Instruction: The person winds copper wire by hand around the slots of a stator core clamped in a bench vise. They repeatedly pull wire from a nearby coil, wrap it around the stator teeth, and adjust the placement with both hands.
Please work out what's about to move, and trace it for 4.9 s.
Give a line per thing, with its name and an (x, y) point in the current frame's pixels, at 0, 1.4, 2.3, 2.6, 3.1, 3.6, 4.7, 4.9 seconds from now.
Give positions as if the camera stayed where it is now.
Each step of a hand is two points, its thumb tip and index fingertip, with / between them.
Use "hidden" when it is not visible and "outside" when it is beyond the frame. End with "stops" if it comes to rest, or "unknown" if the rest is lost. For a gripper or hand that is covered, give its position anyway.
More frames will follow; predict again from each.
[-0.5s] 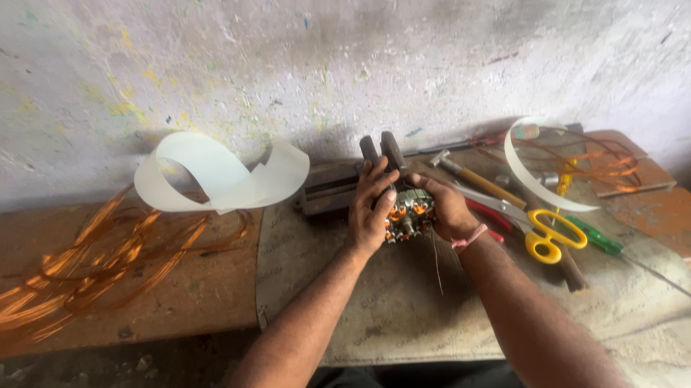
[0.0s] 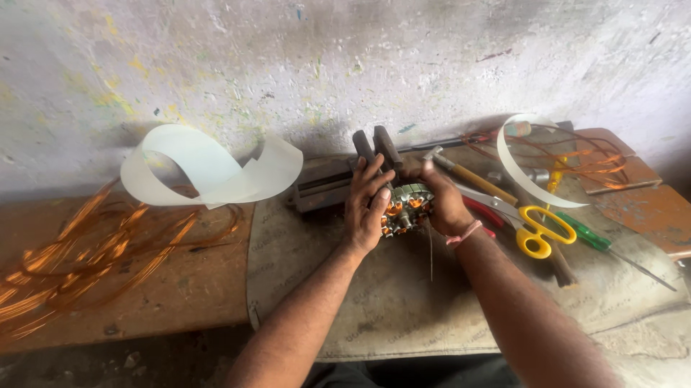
copper wire coil loop: hidden hidden hidden (179, 235) (122, 168) (170, 163) (285, 189) (287, 196)
copper wire coil loop: hidden hidden hidden (180, 239) (134, 189) (218, 211) (276, 223) (278, 229)
left hand: (389, 191)/(392, 170) (249, 190)/(247, 183) (231, 230)/(225, 208) (209, 220)/(206, 210) (61, 129)/(67, 118) (69, 98)/(77, 69) (317, 117)/(321, 115) (313, 119)/(322, 115)
right hand: (428, 163)/(401, 172) (444, 168)/(404, 182) (437, 170)/(402, 184) (436, 169)/(403, 183) (436, 170)/(404, 184) (434, 172)/(406, 184) (435, 170)/(428, 171) (362, 214)/(358, 194)

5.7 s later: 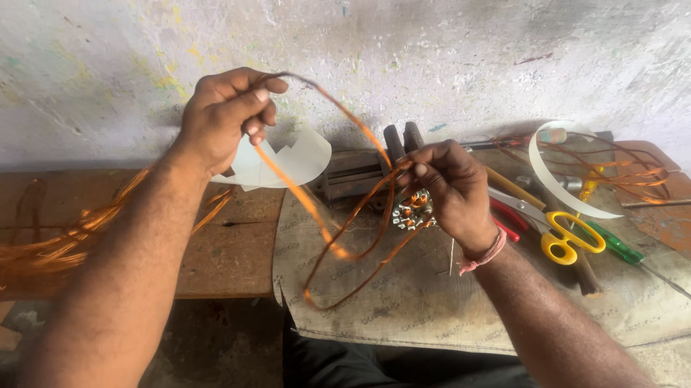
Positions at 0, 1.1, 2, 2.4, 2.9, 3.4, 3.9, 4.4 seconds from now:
copper wire coil loop: (324, 167) (356, 197) (277, 182) (254, 208) (271, 148) (413, 225) (471, 273) (474, 262)
copper wire coil loop: (365, 242) (367, 237) (521, 131) (600, 83) (579, 118) (542, 181) stops
left hand: (265, 96)/(280, 93) (373, 165)/(374, 164) (204, 131)/(219, 128) (185, 162)/(195, 154) (159, 85)/(186, 107) (420, 157)/(421, 180) (461, 164)/(455, 166) (454, 175)/(450, 173)
right hand: (419, 166)/(414, 161) (417, 148)/(410, 141) (655, 53)/(665, 50) (646, 84)/(645, 84) (505, 204)/(495, 192) (520, 193)/(508, 153) (478, 178)/(479, 168) (463, 182)/(470, 170)

